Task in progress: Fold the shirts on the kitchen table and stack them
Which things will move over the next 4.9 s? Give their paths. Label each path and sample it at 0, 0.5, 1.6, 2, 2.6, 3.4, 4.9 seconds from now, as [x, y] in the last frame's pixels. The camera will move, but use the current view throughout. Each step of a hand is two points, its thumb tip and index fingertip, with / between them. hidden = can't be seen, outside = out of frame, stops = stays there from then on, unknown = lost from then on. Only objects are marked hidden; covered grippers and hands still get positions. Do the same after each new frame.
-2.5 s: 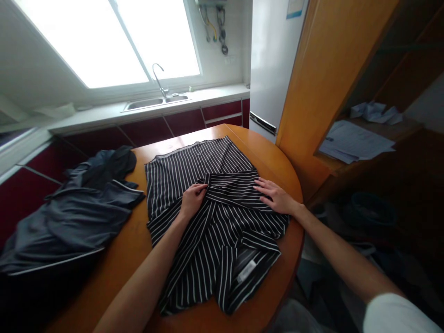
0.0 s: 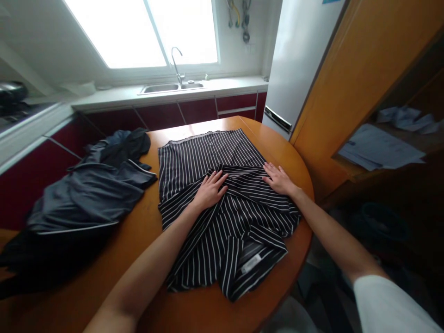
black shirt with white stripes: [222, 199] [223, 198] [230, 201] [229, 202] [230, 204] [225, 194] [226, 192]
left hand: [226, 187]/[229, 175] [227, 188]/[229, 175] [223, 292]/[242, 273] [214, 292]/[233, 269] [215, 289]/[232, 270] [210, 248]/[211, 245] [243, 250]/[238, 220]
right hand: [263, 177]/[261, 166] [290, 214]/[279, 206] [287, 259]/[282, 266] [287, 258]/[282, 264] [285, 256]/[273, 256] [267, 215]/[260, 208] [243, 241]/[235, 219]

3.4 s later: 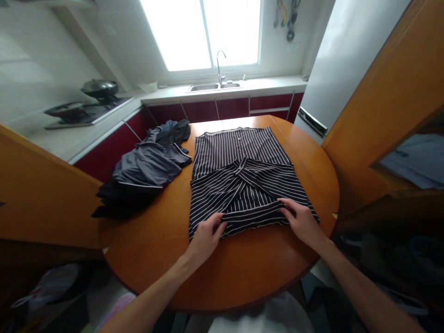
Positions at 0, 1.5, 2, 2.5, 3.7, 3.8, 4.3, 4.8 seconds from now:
left hand: [226, 221]/[227, 220] [254, 232]/[254, 206] [252, 237]/[256, 212] [252, 239]/[258, 216] [245, 239]/[253, 218] stops
right hand: [282, 208]/[276, 200] [255, 224]/[250, 204] [254, 228]/[253, 207] unknown

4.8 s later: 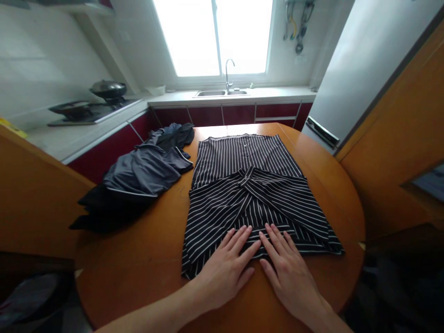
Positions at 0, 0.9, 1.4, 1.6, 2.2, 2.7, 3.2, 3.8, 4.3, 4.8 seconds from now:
left hand: [251, 267]/[263, 241] [253, 264]/[266, 239] [253, 269]/[266, 239] [232, 229]/[238, 215] [217, 265]/[211, 267] [203, 272]/[206, 273] [195, 256]/[196, 257] [195, 265]/[193, 272] [244, 270]/[251, 238] [232, 261]/[246, 239]
right hand: [264, 258]/[258, 233] [267, 259]/[261, 234] [265, 257]/[259, 233] [286, 241]/[277, 226] [350, 227]/[338, 218] [319, 246]/[316, 236] [324, 248]/[317, 240] [327, 245]/[323, 241] [297, 256]/[287, 232] [290, 251]/[279, 232]

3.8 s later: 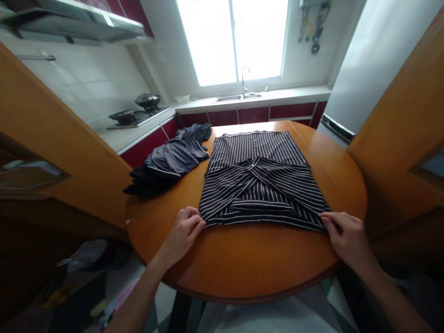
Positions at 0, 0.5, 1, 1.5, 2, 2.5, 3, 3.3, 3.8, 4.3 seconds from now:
left hand: [205, 221]/[203, 228] [242, 227]/[249, 203] [235, 224]/[246, 208] [199, 220]/[223, 216] [207, 224]/[224, 220] [202, 232]/[216, 228] [211, 186]/[209, 190] [222, 171]/[218, 173] [222, 167]/[218, 171] [221, 164]/[220, 163]
right hand: [321, 219]/[318, 218] [288, 222]/[281, 202] [286, 223]/[276, 206] [322, 222]/[301, 215] [322, 224]/[307, 222] [334, 228]/[319, 227] [314, 180]/[318, 188] [290, 167]/[295, 171] [289, 161]/[289, 162] [295, 156]/[295, 154]

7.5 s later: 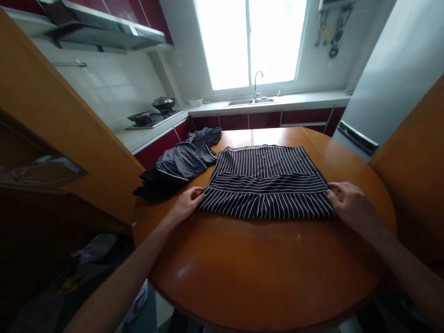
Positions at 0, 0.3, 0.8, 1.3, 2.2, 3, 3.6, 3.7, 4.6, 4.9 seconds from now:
left hand: [207, 194]/[205, 190] [204, 197]/[201, 190] [225, 177]/[225, 174] [220, 169]/[220, 169] [246, 184]/[244, 175] [219, 170]/[217, 169] [251, 185]/[252, 174] [261, 196]/[262, 183] [201, 209]/[210, 194] [203, 200]/[215, 194]
right hand: [329, 190]/[328, 185] [315, 176]/[314, 173] [304, 178]/[305, 178] [308, 166]/[306, 168] [279, 181]/[281, 172] [311, 171]/[311, 171] [283, 173]/[283, 163] [267, 187]/[264, 176] [326, 201]/[318, 186] [334, 203]/[315, 196]

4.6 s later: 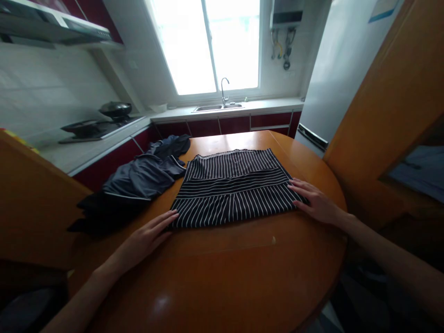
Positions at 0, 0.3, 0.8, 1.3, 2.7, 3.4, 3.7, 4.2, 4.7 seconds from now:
black shirt with white stripes: [234, 188] [235, 188] [239, 215] [234, 203] [235, 190] [234, 190] [232, 191] stops
left hand: [169, 233]/[179, 214] [170, 223]/[185, 212] [144, 269]/[164, 258] unknown
right hand: [294, 201]/[286, 187] [301, 201]/[286, 196] [328, 229]/[305, 223] [300, 173]/[299, 175] [232, 183]/[232, 175] [276, 179]/[283, 175] [276, 179]/[281, 177] stops

